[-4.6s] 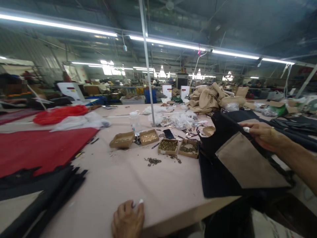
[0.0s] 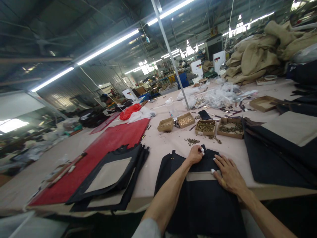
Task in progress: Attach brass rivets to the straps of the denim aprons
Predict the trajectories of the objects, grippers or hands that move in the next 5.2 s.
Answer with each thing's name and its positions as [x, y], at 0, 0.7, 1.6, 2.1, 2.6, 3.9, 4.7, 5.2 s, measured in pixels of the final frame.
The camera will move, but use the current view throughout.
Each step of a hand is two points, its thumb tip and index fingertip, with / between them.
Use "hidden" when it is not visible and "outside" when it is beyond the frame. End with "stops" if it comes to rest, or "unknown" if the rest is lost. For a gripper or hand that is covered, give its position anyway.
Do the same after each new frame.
dark denim apron with beige pocket: [198, 195] [200, 194] [197, 193] [196, 193] [196, 193] [199, 194] [199, 192] [185, 203]
left hand: [203, 155]/[203, 152] [205, 155]/[201, 151] [193, 153]/[191, 150] [189, 149]/[192, 146] [191, 151]/[194, 147] [205, 154]/[203, 151] [210, 152]/[203, 152] [227, 200]/[207, 176]
right hand: [215, 172]/[214, 160] [216, 171]/[214, 160] [216, 173]/[215, 162] [216, 172]/[214, 161] [216, 172]/[215, 161] [218, 170]/[215, 160] [220, 169]/[220, 159] [207, 174]/[205, 160]

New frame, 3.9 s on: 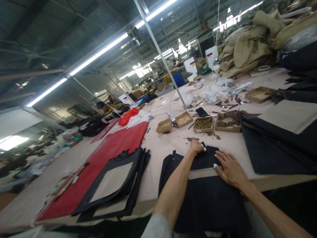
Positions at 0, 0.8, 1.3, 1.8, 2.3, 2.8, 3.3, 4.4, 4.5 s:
dark denim apron with beige pocket: [202, 192] [202, 190] [187, 202] [160, 227] [174, 214] [187, 201] [189, 194] [193, 195] [193, 195]
left hand: [205, 151]/[202, 148] [209, 149]/[202, 150] [228, 196]/[207, 173] [140, 197]/[142, 177] [124, 192]/[127, 178] [170, 163]/[171, 158] [188, 149]/[190, 150] [197, 155]/[198, 153] [197, 155]/[197, 153]
right hand: [218, 166]/[215, 156] [220, 165]/[219, 155] [207, 171]/[204, 158] [199, 171]/[197, 167] [210, 173]/[209, 169] [211, 174]/[206, 166] [210, 173]/[205, 164] stops

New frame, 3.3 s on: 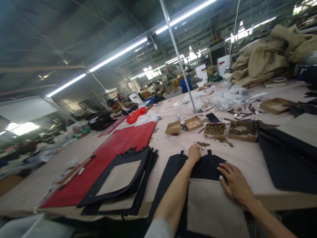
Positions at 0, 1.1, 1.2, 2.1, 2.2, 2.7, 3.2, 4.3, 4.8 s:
left hand: [199, 152]/[201, 153] [209, 159]/[209, 157] [209, 159]/[208, 157] [214, 160]/[206, 154] [214, 157]/[205, 154] [201, 150]/[205, 149] [202, 151]/[204, 148] [216, 158]/[208, 154] [215, 159]/[207, 154]

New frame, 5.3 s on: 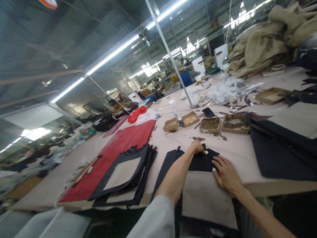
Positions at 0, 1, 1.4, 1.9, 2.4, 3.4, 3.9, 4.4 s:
dark denim apron with beige pocket: [197, 189] [180, 192] [141, 190] [120, 175] [126, 176] stops
dark denim apron with brown trim and beige pocket: [290, 136] [290, 136] [290, 136] [290, 136] [290, 136] [310, 137] outside [276, 154]
right hand: [216, 171]/[212, 163] [201, 179]/[201, 164] [224, 177]/[223, 169] unknown

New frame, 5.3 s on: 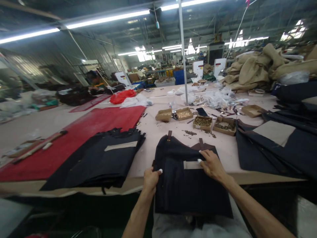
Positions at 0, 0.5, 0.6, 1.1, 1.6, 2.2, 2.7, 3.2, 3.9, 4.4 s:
dark denim apron with brown trim and beige pocket: [191, 177] [195, 167] [196, 166] [207, 152] [215, 153] [212, 156] [213, 157] [210, 148] [213, 152] [209, 159]
left hand: [162, 170]/[162, 167] [179, 151]/[180, 148] [185, 146]/[187, 144] [189, 140]/[190, 136] [193, 141]/[195, 139] [201, 147]/[200, 145] [200, 147]/[199, 144] [204, 148]/[198, 143] [190, 139]/[192, 138] [191, 143]/[194, 142]
right hand: [199, 161]/[197, 153] [209, 161]/[205, 154] [209, 159]/[205, 154] [210, 158]/[206, 151] [211, 157]/[207, 151] [212, 158]/[209, 152] stops

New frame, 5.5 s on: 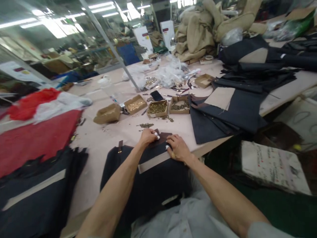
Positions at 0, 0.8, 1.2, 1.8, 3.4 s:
dark denim apron with brown trim and beige pocket: [149, 177] [148, 169] [144, 190] [147, 197] [144, 191]
left hand: [158, 139]/[157, 137] [158, 139]/[152, 135] [159, 151]/[156, 152] [179, 178]/[166, 165] outside
right hand: [169, 148]/[165, 143] [166, 148]/[162, 141] [170, 149]/[170, 141] [162, 151]/[163, 142] [174, 129]/[175, 127]

